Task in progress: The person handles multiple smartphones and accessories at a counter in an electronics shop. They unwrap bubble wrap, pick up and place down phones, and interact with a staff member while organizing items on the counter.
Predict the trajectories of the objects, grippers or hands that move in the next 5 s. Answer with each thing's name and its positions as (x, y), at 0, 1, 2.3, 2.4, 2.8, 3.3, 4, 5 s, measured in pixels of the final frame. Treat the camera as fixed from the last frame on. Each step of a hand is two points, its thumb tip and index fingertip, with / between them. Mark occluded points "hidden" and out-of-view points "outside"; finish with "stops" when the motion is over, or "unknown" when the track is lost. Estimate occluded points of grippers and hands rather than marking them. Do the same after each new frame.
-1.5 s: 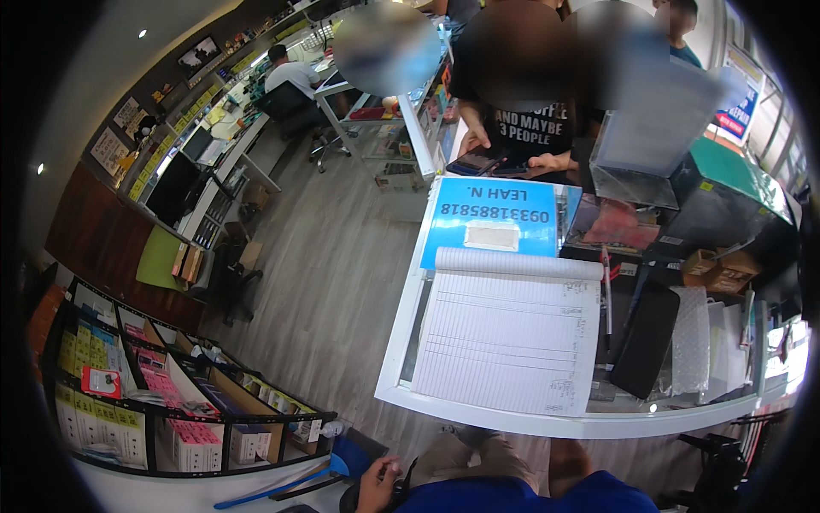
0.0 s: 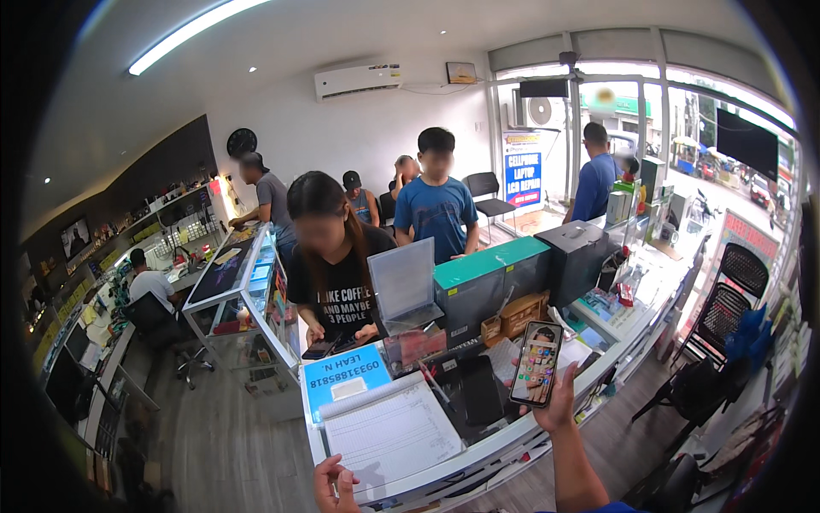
smartphone with lit screen: (537, 363) (564, 348) (564, 334) (567, 335) (569, 331) (572, 339) (593, 319) (594, 320)
small clear plastic film: (366, 476) (430, 455) (427, 473) (429, 470) (429, 456) (430, 466) hidden hidden
left hand: (345, 473)/(343, 459) (417, 458)/(415, 452) (419, 460)/(419, 459) (419, 460)/(418, 460) (422, 457)/(419, 458) (416, 461)/(413, 461) (462, 412)/(457, 410) (550, 298)/(543, 292)
right hand: (581, 362)/(533, 352) (604, 339)/(556, 340) (598, 326)/(560, 330) (600, 329)/(563, 331) (607, 331)/(567, 327) (607, 336)/(569, 330) (603, 341)/(584, 317) (622, 311)/(582, 320)

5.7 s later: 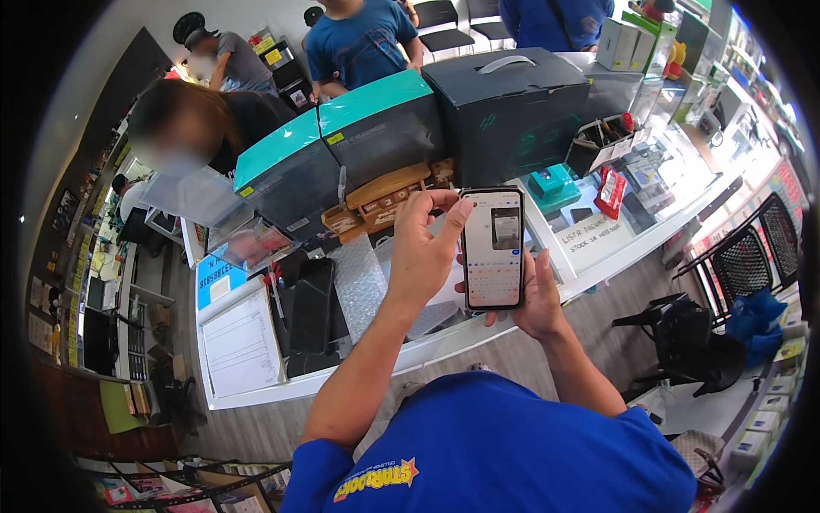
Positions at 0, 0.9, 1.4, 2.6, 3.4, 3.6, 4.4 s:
black smartphone with dark screen: hidden hidden hidden hidden (378, 38) (335, 41) (310, 202)
left hand: (463, 204)/(458, 202) (453, 202)/(462, 209) (472, 238)/(467, 223) (322, 49)/(291, 20) (355, 43)/(345, 42) (314, 43)/(311, 46) (260, 245)/(269, 223)

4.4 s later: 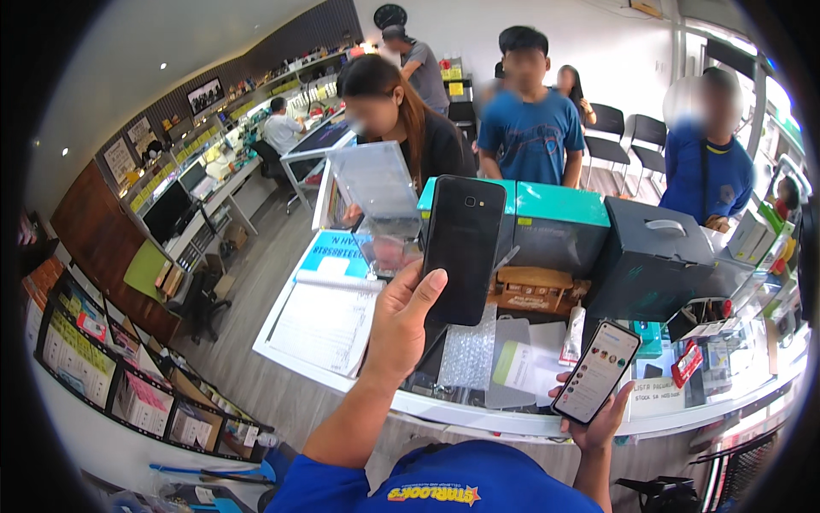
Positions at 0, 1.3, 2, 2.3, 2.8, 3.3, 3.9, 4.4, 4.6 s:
black smartphone with dark screen: (461, 250) (400, 365) (405, 372) (399, 372) (358, 355) (320, 351) (304, 374) (324, 386) (322, 384)
left hand: (442, 274)/(451, 258) (380, 354)/(419, 331) (391, 365)/(421, 348) (386, 364)/(415, 347) (345, 346)/(381, 350) (318, 349)/(341, 346) (295, 362)/(311, 356) (318, 378)/(333, 369) (314, 377)/(331, 368)
right hand: (640, 381)/(585, 360) (635, 362)/(622, 351) (640, 362)/(626, 352) (641, 362)/(627, 352) (660, 360)/(646, 347) (669, 372)/(657, 357) (569, 390)/(622, 368) (577, 370)/(620, 340) (580, 374)/(624, 341)

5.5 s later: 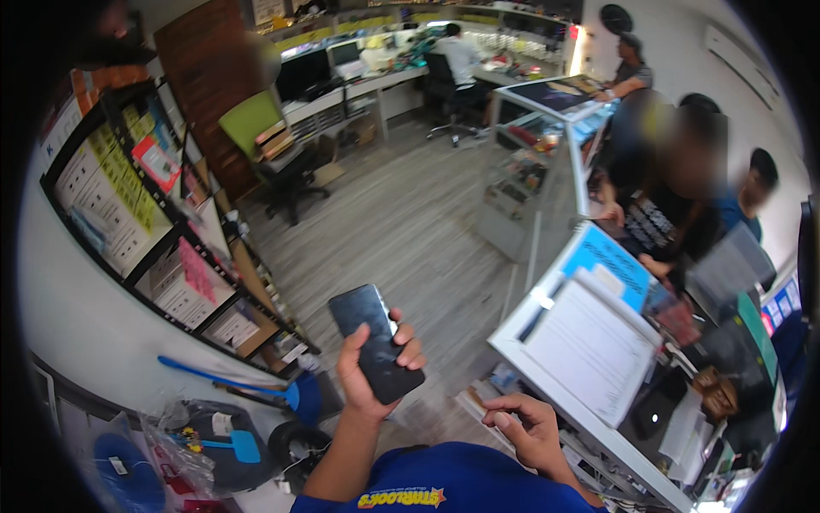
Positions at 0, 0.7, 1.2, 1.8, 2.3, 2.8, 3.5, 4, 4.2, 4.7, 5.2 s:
black smartphone with dark screen: (377, 344) (343, 180) (366, 102) (422, 67) (446, 59) (478, 54) (497, 57) stops
left hand: (362, 329)/(396, 317) (346, 167)/(360, 172) (353, 104)/(354, 104) (418, 66)/(418, 63) (445, 58)/(442, 59) (474, 52)/(475, 55) (498, 54)/(494, 60) (498, 58)/(496, 58) stops
right hand: (497, 420)/(488, 406) (355, 187)/(349, 198) (373, 102)/(374, 101) (427, 70)/(428, 68) (450, 60)/(451, 60) (478, 53)/(479, 53) (499, 60)/(498, 56) stops

